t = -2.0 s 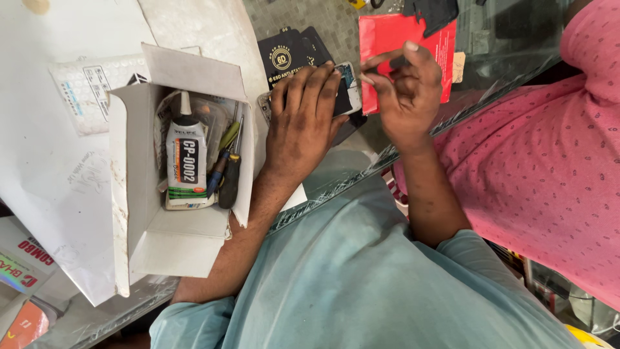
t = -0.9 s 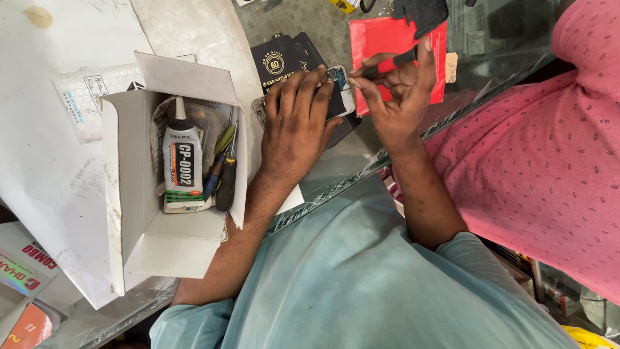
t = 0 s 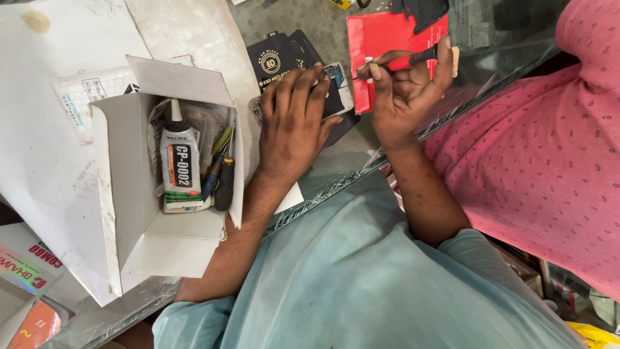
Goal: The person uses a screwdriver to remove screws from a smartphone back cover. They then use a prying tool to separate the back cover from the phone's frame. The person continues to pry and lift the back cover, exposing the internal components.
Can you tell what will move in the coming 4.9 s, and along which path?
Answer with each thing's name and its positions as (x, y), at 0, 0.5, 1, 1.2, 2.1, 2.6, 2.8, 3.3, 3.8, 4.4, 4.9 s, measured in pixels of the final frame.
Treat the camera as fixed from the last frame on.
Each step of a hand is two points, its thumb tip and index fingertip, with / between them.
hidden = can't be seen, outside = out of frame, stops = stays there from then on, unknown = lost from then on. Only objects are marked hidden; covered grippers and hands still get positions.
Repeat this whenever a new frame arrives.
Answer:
red and black screwdriver: (397, 64) (398, 52) (397, 63) (404, 63) (401, 63) (410, 56) (415, 54) (414, 56) (412, 56) (421, 80) (402, 85)
opened smartphone: (303, 97) (300, 104) (308, 109) (308, 114) (311, 114) (307, 107) (307, 107) (307, 107) (308, 104) (305, 101) (309, 103)
left hand: (339, 123)/(325, 78) (335, 87)/(338, 76) (345, 97)/(347, 87) (348, 102)/(349, 89) (347, 86)/(344, 80) (343, 31)/(339, 26) (340, 38)/(336, 37) (318, 66)/(321, 48) (348, 110)/(324, 69) (330, 122)/(327, 65) (302, 96)/(291, 65)
right hand: (379, 66)/(445, 39) (379, 57)/(440, 28) (381, 70)/(441, 30) (383, 70)/(443, 29) (381, 67)/(436, 31) (395, 56)/(456, 23) (399, 52)/(459, 23) (397, 55)/(458, 25) (393, 55)/(456, 29) (400, 78)/(470, 59) (380, 88)/(445, 61)

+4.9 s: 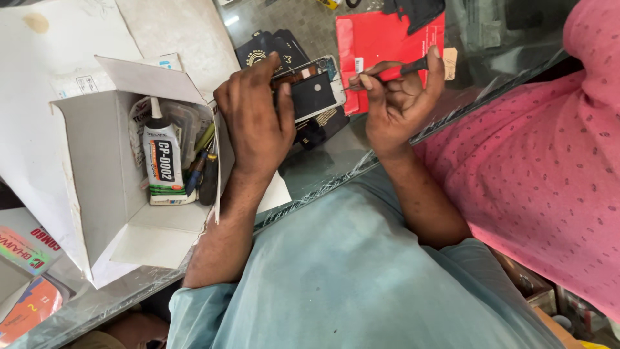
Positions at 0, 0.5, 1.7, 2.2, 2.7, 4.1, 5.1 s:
red and black screwdriver: (390, 74) (375, 89) (367, 103) (360, 111) (362, 111) (336, 117) (356, 113)
opened smartphone: (294, 93) (290, 99) (292, 102) (292, 103) (292, 103) (287, 104) (301, 104)
left hand: (288, 86)/(274, 54) (255, 78)/(257, 57) (274, 79)/(271, 62) (275, 79)/(276, 68) (273, 81)/(278, 73) (273, 81)/(276, 71) (285, 87)/(279, 75)
right hand: (369, 78)/(433, 48) (356, 94)/(414, 59) (350, 105)/(399, 84) (342, 109)/(383, 101) (341, 109)/(388, 102) (333, 117)/(343, 108) (336, 128)/(369, 105)

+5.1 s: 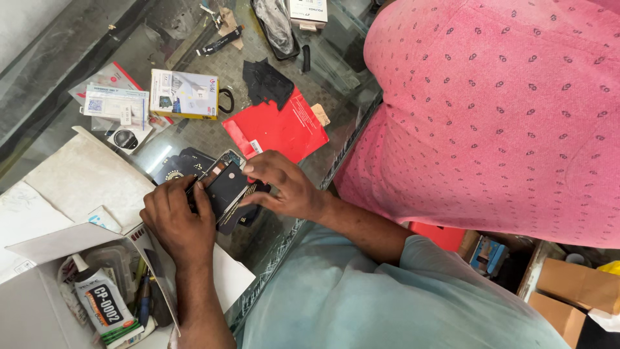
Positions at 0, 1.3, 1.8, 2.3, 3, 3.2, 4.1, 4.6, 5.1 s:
red and black screwdriver: (252, 180) (248, 184) (244, 183) (247, 182) (260, 163) (258, 168) (252, 178) (249, 190) (252, 187)
left hand: (198, 185)/(189, 179) (241, 206)/(226, 180) (239, 205)/(229, 182) (240, 203)/(228, 184) (242, 197)/(229, 178) (244, 197)/(230, 178) (242, 195)/(234, 176) (241, 201)/(233, 182) (242, 200)/(234, 182)
right hand: (248, 197)/(251, 172) (241, 199)/(240, 183) (238, 197)/(238, 178) (242, 196)/(245, 175) (260, 173)/(264, 148) (254, 178)/(263, 150) (245, 189)/(252, 168) (247, 196)/(249, 188) (251, 194)/(254, 184)

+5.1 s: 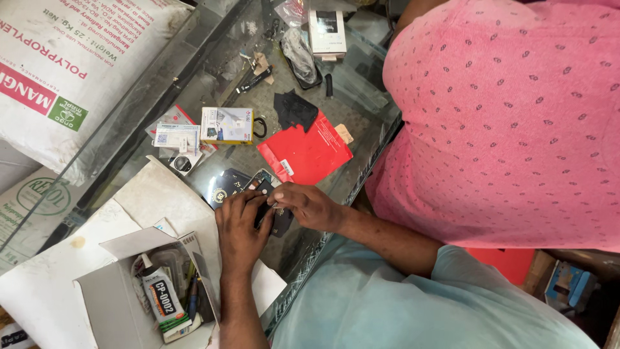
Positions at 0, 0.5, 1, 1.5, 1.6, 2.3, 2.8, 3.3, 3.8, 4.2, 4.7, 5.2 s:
red and black screwdriver: (277, 200) (281, 196) (278, 197) (296, 173) (296, 171) (300, 156) (293, 162) (295, 162) (300, 153) (302, 149) stops
left hand: (271, 213)/(264, 197) (271, 214)/(263, 198) (272, 214)/(263, 196) (275, 207)/(265, 191) (274, 205)/(265, 191) (276, 198)/(270, 192) (281, 201)/(274, 199) (278, 194)/(268, 197) (267, 193)/(263, 192) (271, 191)/(266, 191) (272, 184)/(266, 184) (264, 179)/(260, 179)
right hand: (277, 207)/(277, 197) (277, 205)/(283, 190) (279, 199)/(283, 186) (291, 182)/(309, 150) (290, 180)/(309, 147) (289, 171)/(314, 133) (284, 181)/(303, 139) (285, 179)/(304, 138) (292, 166)/(315, 129) (293, 163)/(316, 127) (293, 157)/(319, 121) (294, 156)/(318, 120)

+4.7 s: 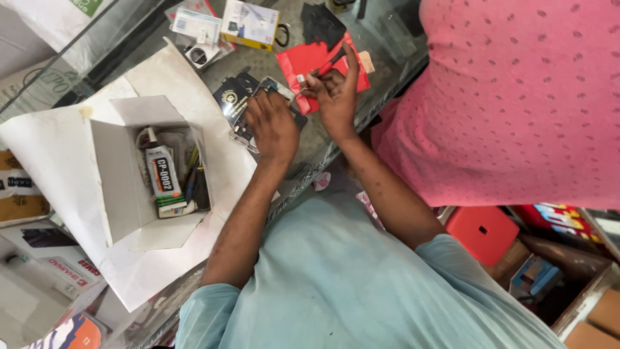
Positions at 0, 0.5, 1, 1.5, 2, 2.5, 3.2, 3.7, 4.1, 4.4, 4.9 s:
red and black screwdriver: (325, 69) (324, 71) (318, 77) (316, 83) (315, 85) (310, 91) (304, 88) (309, 82) (307, 82) (306, 85) (303, 86)
opened smartphone: (262, 114) (267, 109) (271, 104) (270, 101) stops
left hand: (284, 107)/(279, 106) (278, 98)/(274, 97) (257, 91)/(254, 91) (274, 100)/(268, 97) (282, 110)/(280, 102) (278, 113)/(281, 112) (277, 113)/(281, 111) (288, 111)/(282, 100) (289, 111)/(285, 107) stops
right hand: (312, 81)/(345, 48) (312, 80)/(345, 46) (308, 87)/(336, 51) (307, 93)/(333, 61) (305, 94)/(329, 64) (300, 98)/(318, 73) (298, 96)/(314, 66) (304, 90)/(322, 64) (301, 90)/(317, 62) (301, 92)/(316, 64) (299, 94)/(312, 68)

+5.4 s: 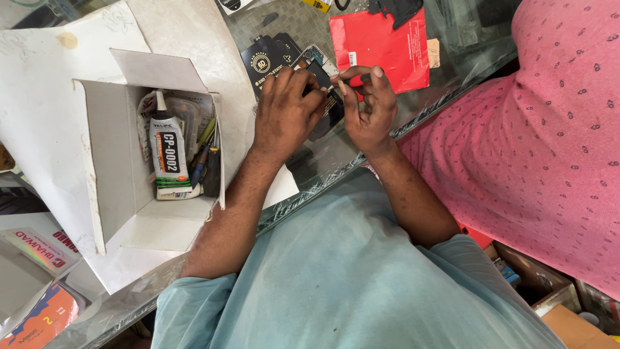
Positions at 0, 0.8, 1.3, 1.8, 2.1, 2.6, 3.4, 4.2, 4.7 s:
red and black screwdriver: (355, 80) (358, 76) (383, 62) (381, 56) (383, 54) (383, 55) (382, 56) (389, 60) (387, 55)
opened smartphone: (304, 80) (305, 80) (303, 76) (295, 82) (292, 86) (284, 96) (281, 97) (291, 98) (289, 100)
left hand: (326, 100)/(318, 98) (325, 101)/(319, 96) (325, 99)/(322, 83) (328, 91)/(322, 86) (321, 93)/(318, 91) (315, 96)/(314, 93) (321, 94)/(318, 89) (321, 106)/(318, 98) (323, 99)/(320, 97)
right hand: (345, 85)/(375, 67) (345, 84)/(382, 56) (365, 68)/(421, 39) (363, 64)/(420, 34) (365, 61)/(424, 30) (364, 64)/(420, 32) (365, 64)/(422, 30) (371, 63)/(430, 33) (370, 65)/(423, 33)

